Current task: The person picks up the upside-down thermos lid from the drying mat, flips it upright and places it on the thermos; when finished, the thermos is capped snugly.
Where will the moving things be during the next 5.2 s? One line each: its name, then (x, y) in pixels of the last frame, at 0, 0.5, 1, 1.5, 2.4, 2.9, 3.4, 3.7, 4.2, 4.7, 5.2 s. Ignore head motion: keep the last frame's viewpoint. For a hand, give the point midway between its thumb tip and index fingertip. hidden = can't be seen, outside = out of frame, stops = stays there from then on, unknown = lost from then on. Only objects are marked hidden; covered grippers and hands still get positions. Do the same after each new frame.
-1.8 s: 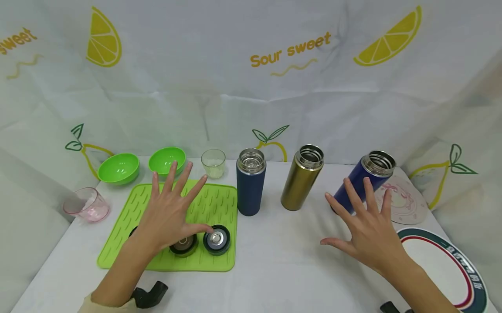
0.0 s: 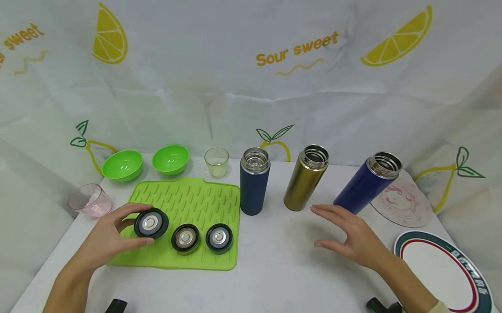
navy thermos lid: (151, 223) (231, 219) (268, 219) (277, 213) (278, 210) (274, 210) (276, 206) (277, 207) (273, 208) (268, 207) (242, 208)
left hand: (161, 224) (237, 221) (273, 221) (279, 213) (277, 206) (272, 204) (274, 210) (276, 206) (277, 212) (275, 216) (253, 218)
right hand: (320, 228) (308, 216) (294, 212) (290, 214) (290, 213) (288, 215) (291, 206) (291, 209) (289, 213) (283, 217) (279, 193)

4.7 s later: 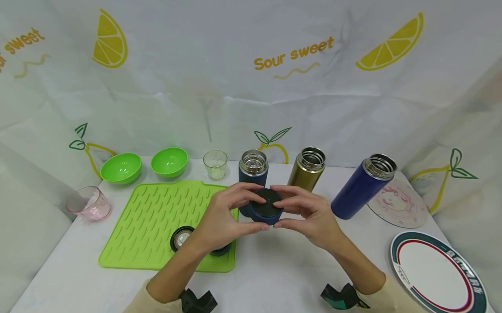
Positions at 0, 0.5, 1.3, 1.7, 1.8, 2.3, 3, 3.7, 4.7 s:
navy thermos lid: (266, 206) (242, 206) (231, 196) (226, 181) (226, 175) (224, 157) (229, 162) (227, 165) (225, 167)
navy thermos body: (253, 177) (253, 177) (253, 177) (254, 185) (253, 186) (253, 188) stops
left hand: (273, 217) (251, 218) (238, 207) (234, 193) (232, 185) (228, 163) (231, 168) (236, 166) (240, 168)
right hand: (281, 217) (277, 194) (259, 185) (259, 184) (259, 184) (255, 185) (253, 186) stops

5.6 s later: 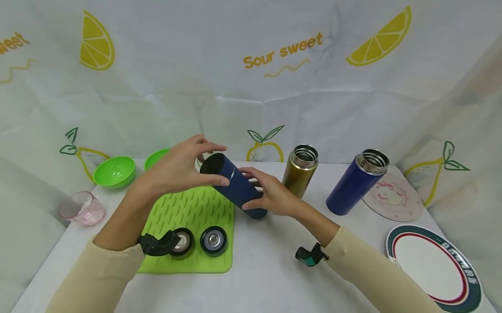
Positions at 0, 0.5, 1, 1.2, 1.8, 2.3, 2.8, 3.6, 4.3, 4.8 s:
navy thermos lid: (217, 168) (217, 168) (216, 168) (221, 168) (215, 169) (217, 173) (215, 174) (229, 160) (245, 153) (246, 153)
navy thermos body: (241, 191) (240, 191) (239, 190) (241, 190) (238, 191) (239, 191) (238, 191) (241, 186) (244, 182) (246, 179)
left hand: (232, 168) (234, 168) (233, 168) (231, 169) (232, 169) (230, 179) (227, 181) (218, 169) (185, 220) (182, 235)
right hand: (245, 188) (244, 188) (244, 188) (246, 187) (243, 189) (244, 190) (243, 191) (248, 183) (252, 178) (253, 177)

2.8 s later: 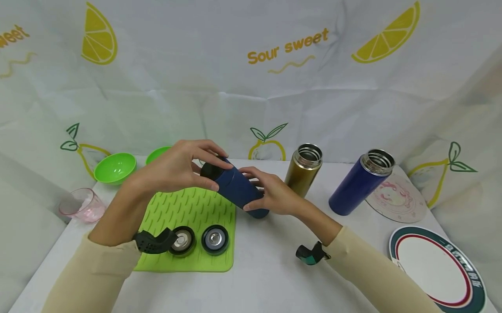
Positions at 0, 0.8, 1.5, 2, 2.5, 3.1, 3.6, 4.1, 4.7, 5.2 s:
navy thermos lid: (217, 173) (232, 159) (247, 152) stops
navy thermos body: (242, 192) (246, 186) (248, 181) (251, 178) stops
gold thermos lid: (183, 240) (183, 240) (183, 240) (183, 240) (183, 240) (180, 236) (187, 223) (220, 211) (264, 210) (272, 204)
left hand: (229, 179) (220, 168) (186, 218) (183, 234) (185, 243) (187, 239) (194, 226) (226, 213) (267, 211) (275, 205)
right hand: (245, 190) (250, 182) (254, 177) (256, 176) (256, 176) (258, 177) (268, 188) (279, 203) (289, 202) (288, 204)

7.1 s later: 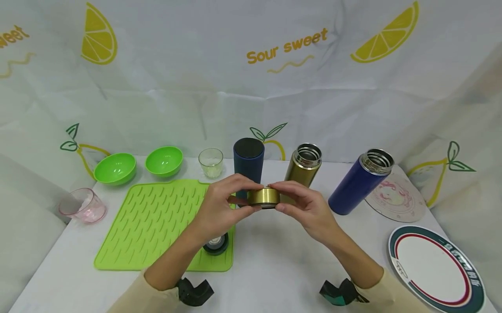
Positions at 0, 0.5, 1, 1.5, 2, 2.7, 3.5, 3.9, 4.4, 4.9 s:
gold thermos lid: (264, 197) (266, 197) (266, 197) (264, 199) (260, 200) (250, 205) (248, 207) (247, 204) (248, 189) (267, 193)
gold thermos body: (302, 171) (302, 171) (302, 171) (302, 171) (302, 171) (302, 171) (298, 177) (297, 178) (296, 191) (297, 208)
left hand: (267, 200) (266, 197) (266, 202) (269, 207) (267, 210) (260, 215) (260, 216) (258, 214) (259, 197) (278, 198)
right hand: (281, 198) (282, 199) (281, 204) (279, 210) (280, 211) (318, 169) (307, 177) (306, 178) (305, 192) (301, 208)

